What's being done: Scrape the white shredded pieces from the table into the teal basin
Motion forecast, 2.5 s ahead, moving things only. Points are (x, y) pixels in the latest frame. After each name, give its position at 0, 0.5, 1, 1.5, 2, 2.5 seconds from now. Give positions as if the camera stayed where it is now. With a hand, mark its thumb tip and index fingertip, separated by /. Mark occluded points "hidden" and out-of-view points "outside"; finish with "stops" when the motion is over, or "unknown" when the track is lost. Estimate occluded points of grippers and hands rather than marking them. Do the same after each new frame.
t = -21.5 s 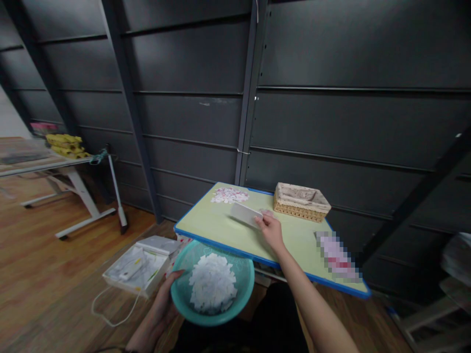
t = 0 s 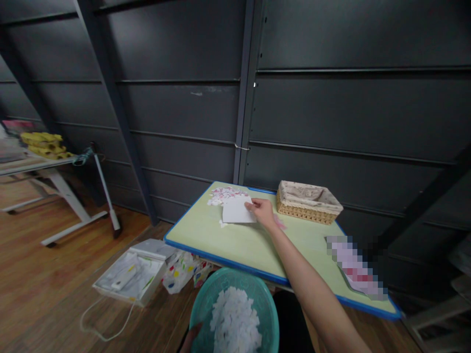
white flat scraper: (238, 210) (236, 213) (237, 211) (235, 218) (233, 219) (227, 231)
small clump of white shredded pieces: (223, 224) (223, 224) (223, 224) (223, 224) (223, 224) (212, 251)
right hand: (246, 205)/(246, 209) (245, 206)/(247, 211) (245, 206)/(248, 212) (243, 210)/(252, 215) (241, 212)/(247, 216) (237, 221)/(236, 224)

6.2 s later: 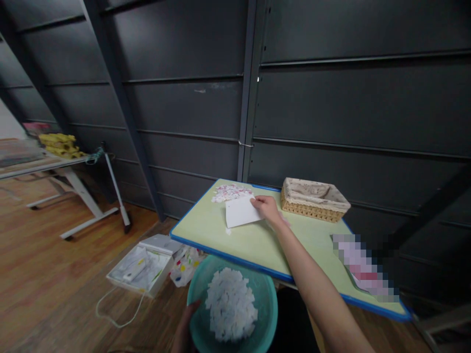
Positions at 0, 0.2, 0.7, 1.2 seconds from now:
white flat scraper: (243, 211) (239, 216) (240, 215) (236, 224)
small clump of white shredded pieces: (228, 231) (226, 238) (225, 236) (223, 249)
right hand: (251, 201)/(252, 208) (248, 205)/(253, 212) (248, 204)/(253, 211) (243, 213)/(249, 217)

